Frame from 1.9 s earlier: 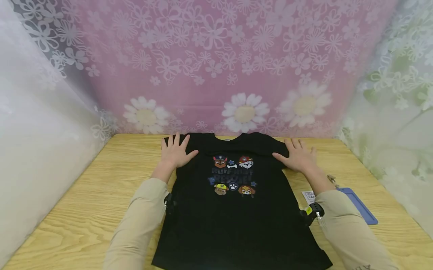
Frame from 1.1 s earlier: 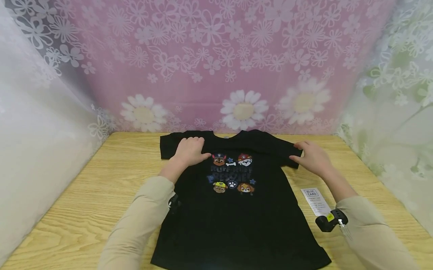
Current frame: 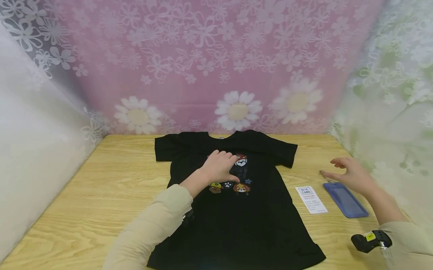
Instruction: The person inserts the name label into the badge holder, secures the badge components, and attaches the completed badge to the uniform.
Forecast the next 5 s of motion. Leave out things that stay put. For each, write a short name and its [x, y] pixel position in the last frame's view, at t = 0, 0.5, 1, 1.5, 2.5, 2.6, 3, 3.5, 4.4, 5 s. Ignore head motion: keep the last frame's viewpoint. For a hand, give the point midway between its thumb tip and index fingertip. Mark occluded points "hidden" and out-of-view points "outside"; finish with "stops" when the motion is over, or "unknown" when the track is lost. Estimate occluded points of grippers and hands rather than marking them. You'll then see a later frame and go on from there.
blue badge holder: [346, 200] [346, 200] [346, 200] [347, 201] [352, 201] [353, 201] [355, 196] [345, 188] [321, 178] [315, 173]
metal badge clip: [324, 175] [324, 175] [324, 175] [324, 176] [328, 177] [328, 177] [334, 176] hidden hidden hidden
left hand: [240, 172] [250, 181] [257, 182] [264, 181] [281, 182] [281, 181] [289, 175] [304, 174] [308, 165] [305, 159]
right hand: [331, 167] [343, 177] [342, 185] [341, 188] [346, 186] [345, 183] [349, 176] [345, 169] [322, 160] [320, 156]

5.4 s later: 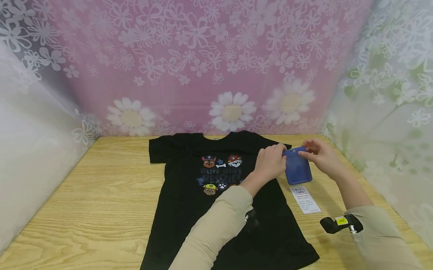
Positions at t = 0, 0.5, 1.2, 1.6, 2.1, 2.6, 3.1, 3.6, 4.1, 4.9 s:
blue badge holder: [298, 167] [282, 161] [262, 155] [249, 154] [236, 158] [224, 163] [218, 167] [215, 169] [217, 168] [219, 170]
left hand: [290, 153] [276, 147] [258, 141] [247, 139] [233, 143] [220, 148] [216, 153] [215, 155] [216, 155] [218, 153]
right hand: [304, 149] [289, 144] [271, 139] [260, 138] [245, 142] [232, 147] [225, 153] stops

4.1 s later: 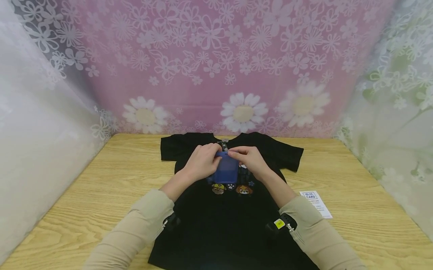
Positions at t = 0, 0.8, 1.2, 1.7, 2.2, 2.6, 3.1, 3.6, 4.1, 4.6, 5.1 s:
left hand: [226, 154] [228, 153] [230, 152] [230, 152] [229, 152] [231, 153] [230, 153] [231, 150] [230, 145] [232, 146] [231, 149]

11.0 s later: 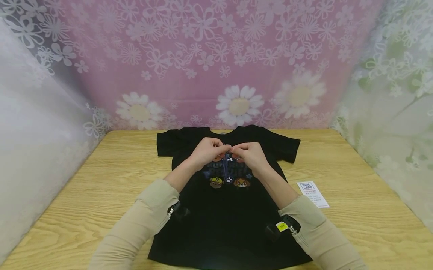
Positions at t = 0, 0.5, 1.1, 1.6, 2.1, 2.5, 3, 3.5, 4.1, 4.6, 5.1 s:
blue badge holder: [225, 162] [228, 159] [226, 159] [227, 160] [227, 160] [228, 160] [234, 156] stops
metal badge clip: hidden [230, 149] [230, 148] [231, 149] [230, 150] [229, 149] [228, 150] [226, 151] [223, 151] [221, 151] [219, 153]
right hand: [235, 149] [237, 147] [237, 147] [237, 148] [236, 148] [236, 148] [235, 149] [235, 149] [240, 147] [252, 149] [255, 150]

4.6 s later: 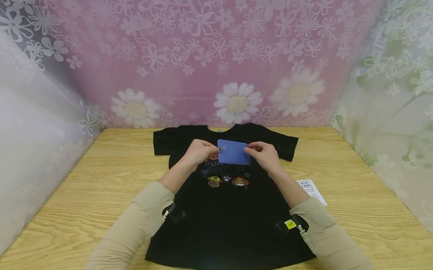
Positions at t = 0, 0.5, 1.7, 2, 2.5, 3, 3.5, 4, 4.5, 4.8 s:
blue badge holder: [234, 152] [236, 153] [235, 155] [236, 155] [238, 153] [239, 156] [240, 157] [244, 157] stops
metal badge clip: [220, 150] [218, 152] [211, 158] [212, 159] [207, 164] [203, 168] [207, 178] [222, 191] [227, 196] [228, 193]
left hand: [223, 153] [223, 152] [220, 157] [221, 158] [221, 162] [217, 163] [222, 171] [237, 186] [241, 194] [235, 182]
right hand: [251, 147] [254, 149] [254, 151] [254, 152] [255, 150] [256, 152] [259, 153] [261, 154] stops

